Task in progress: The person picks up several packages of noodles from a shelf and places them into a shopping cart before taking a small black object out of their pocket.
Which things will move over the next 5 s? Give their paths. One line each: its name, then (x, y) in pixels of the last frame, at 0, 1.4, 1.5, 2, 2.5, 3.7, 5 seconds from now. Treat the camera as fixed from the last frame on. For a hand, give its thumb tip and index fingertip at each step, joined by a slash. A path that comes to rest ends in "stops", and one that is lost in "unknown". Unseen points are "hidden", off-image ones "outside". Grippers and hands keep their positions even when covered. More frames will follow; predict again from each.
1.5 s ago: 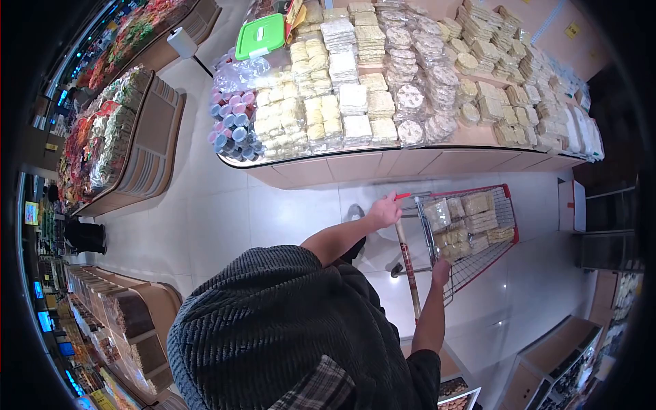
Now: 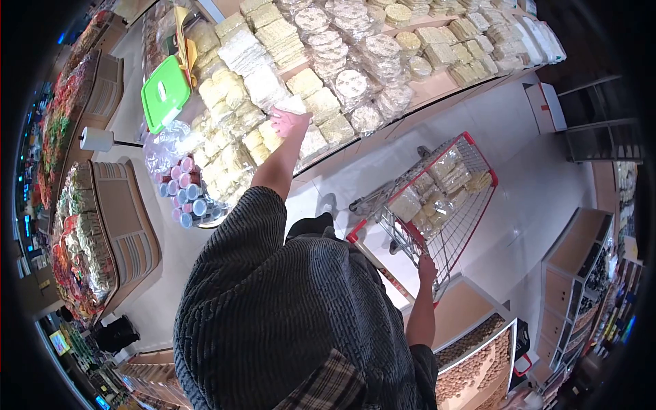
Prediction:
red-trimmed wire shopping cart: (436, 210) (424, 199) (426, 197) (439, 196) (462, 190) (492, 154) (500, 136)
pack of pale square noodle cakes: (406, 204) (406, 204) (406, 204) (406, 204) (406, 204) (406, 204) (484, 113)
left hand: (311, 116)/(272, 110) (306, 116)/(266, 116) (307, 112)/(265, 114) (306, 113)/(266, 120) (398, 186)/(395, 161) (467, 129)/(470, 112) (508, 98)/(490, 86)
right hand: (422, 257)/(421, 260) (409, 236)/(406, 241) (409, 234)/(407, 239) (416, 237)/(413, 242) (440, 226)/(434, 233) (475, 185)/(469, 195) (490, 162)/(488, 170)

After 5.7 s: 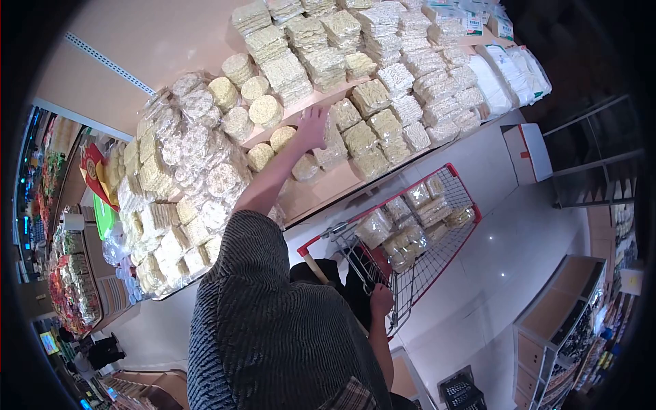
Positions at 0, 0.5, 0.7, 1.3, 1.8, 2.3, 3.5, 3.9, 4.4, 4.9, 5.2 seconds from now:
red-trimmed wire shopping cart: (405, 236) (407, 234) (406, 234) (405, 235) (406, 234) (407, 232) (412, 227) (421, 233) (428, 233) (445, 217) (448, 215)
left hand: (322, 148)/(328, 110) (310, 115)/(335, 109) (304, 121)/(326, 101) (315, 132)/(307, 99) (315, 130)/(310, 98) (311, 148)/(308, 117) (311, 136)/(305, 101) (386, 223)/(399, 203) (377, 237)/(392, 219) (413, 221)/(425, 205) (440, 211)/(443, 191)
right hand: (380, 285)/(377, 288) (381, 285)/(377, 292) (382, 285)/(379, 292) (382, 283)/(380, 291) (383, 282)/(381, 289) (387, 279)/(384, 286) (392, 275)/(389, 283) (392, 276)/(389, 283) (398, 274)/(392, 282) (413, 262)/(408, 269) (418, 261)/(415, 267)

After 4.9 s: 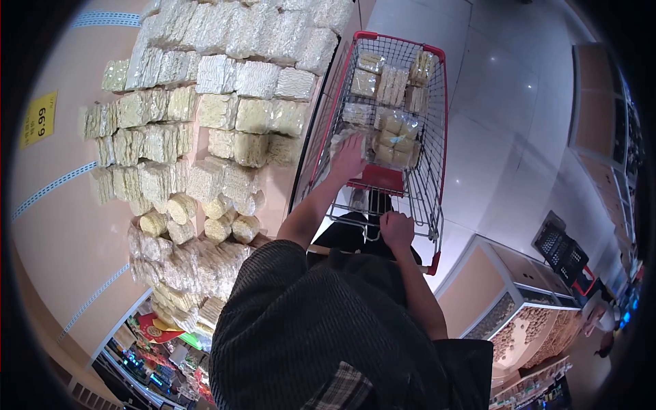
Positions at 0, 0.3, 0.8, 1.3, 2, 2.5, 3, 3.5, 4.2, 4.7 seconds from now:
red-trimmed wire shopping cart: (390, 133) (393, 123) (399, 113) (401, 102) (397, 88) (397, 77) (407, 68) (414, 72) (400, 116) (375, 161)
pack of white wavy noodles: (393, 86) (393, 86) (393, 86) (382, 92) (276, 82) (200, 23) stops
left hand: (363, 160)/(361, 135) (387, 120)/(372, 97) (409, 84)/(379, 63) (405, 82)/(376, 75) (278, 73)/(278, 75) (202, 29)/(167, 18) (202, 28)/(168, 22) (381, 138)/(373, 131) (377, 181)/(372, 173) (369, 214)/(367, 205)
right hand: (385, 214)/(388, 220) (389, 210)/(392, 215) (394, 198)/(398, 203) (398, 184)/(402, 190) (405, 158)/(409, 166) (408, 151)/(412, 159) (407, 141)/(412, 151) (406, 137)/(410, 143) (405, 169)/(410, 173) (388, 206)/(394, 203)

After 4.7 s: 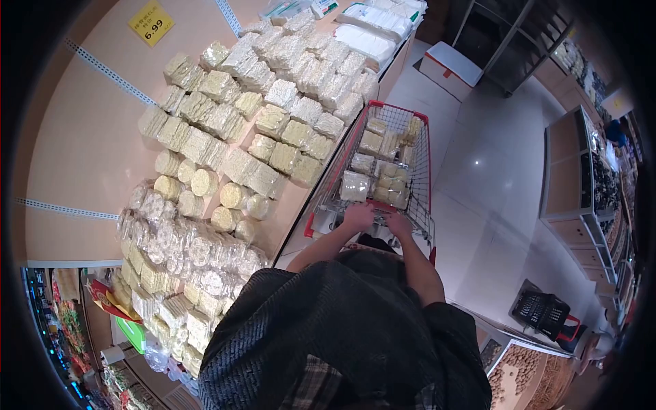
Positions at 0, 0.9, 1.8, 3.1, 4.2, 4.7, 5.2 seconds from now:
red-trimmed wire shopping cart: (381, 176) (353, 260) (322, 331) (308, 385) (309, 373) (310, 368) (310, 362)
left hand: (372, 215)/(370, 211) (341, 292)/(340, 290) (316, 355)/(313, 350) (279, 389)/(281, 386) (293, 379)/(286, 370) stops
right hand: (386, 213)/(389, 217) (359, 292)/(364, 295) (330, 350)/(336, 348) (303, 396)/(306, 394) (305, 398)/(308, 396) (306, 397)/(309, 396) (315, 380)/(318, 380)

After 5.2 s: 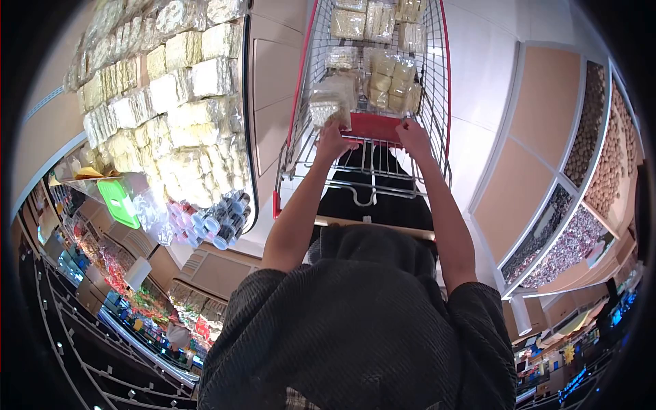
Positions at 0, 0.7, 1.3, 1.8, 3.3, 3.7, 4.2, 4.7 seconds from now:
red-trimmed wire shopping cart: (374, 92) (356, 71) (356, 71) (344, 82) (354, 87) (356, 101) (362, 78) (365, 12)
clear bag of yellow noodle nests: (393, 82) (377, 72) (370, 67) (380, 78) (413, 39) stops
left hand: (355, 148)/(344, 129) (347, 133)/(339, 121) (350, 133)/(341, 117) (337, 114)/(326, 94) (245, 153)/(214, 149) (301, 172)/(298, 164) (305, 171)/(294, 149) (313, 122)/(304, 94)
right hand: (398, 126)/(402, 129) (386, 79)/(394, 78) (377, 75)/(389, 69) (408, 101)/(420, 92) (407, 196)/(418, 180) (409, 193)/(424, 175) (412, 184)/(422, 165) (435, 135)/(443, 115)

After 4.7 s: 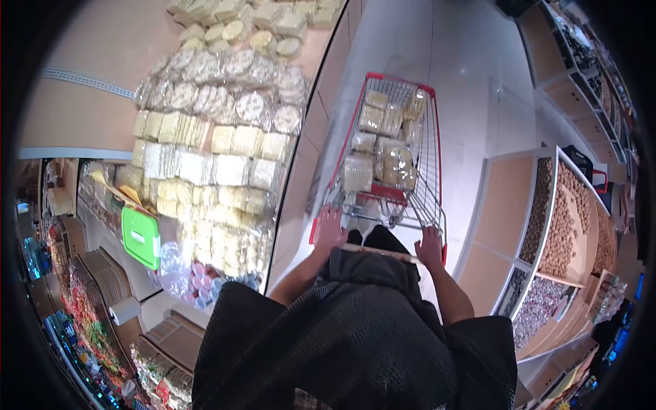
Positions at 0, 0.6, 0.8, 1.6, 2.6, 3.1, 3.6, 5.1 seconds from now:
red-trimmed wire shopping cart: (387, 159) (400, 111) (403, 94) (399, 57) (417, 16) (415, 2) outside (396, 12)
pack of cream wavy noodles: (392, 120) (392, 120) (392, 120) (392, 120) (392, 120) (392, 120) (392, 120) (397, 9)
left hand: (343, 229)/(339, 209) (360, 177)/(357, 158) (361, 159)/(358, 139) (363, 98)/(362, 81) (378, 24)/(381, 18) (382, 6)/(384, 1) (383, 1)/outside (381, 6)/(380, 5)
right hand: (419, 242)/(424, 229) (435, 193)/(438, 180) (438, 172)/(440, 160) (436, 121)/(437, 112) (437, 57)/(441, 55) (437, 35)/(439, 34) (438, 28)/(437, 26) (390, 12)/(404, 12)

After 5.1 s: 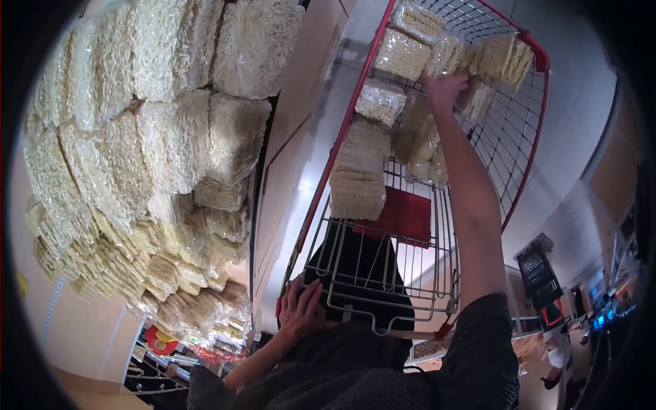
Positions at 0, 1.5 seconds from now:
red-trimmed wire shopping cart: (415, 154) (419, 179)
pack of cream wavy noodles: (447, 59) (461, 150)
right hand: (420, 72)/(463, 75) (470, 181)/(492, 172)

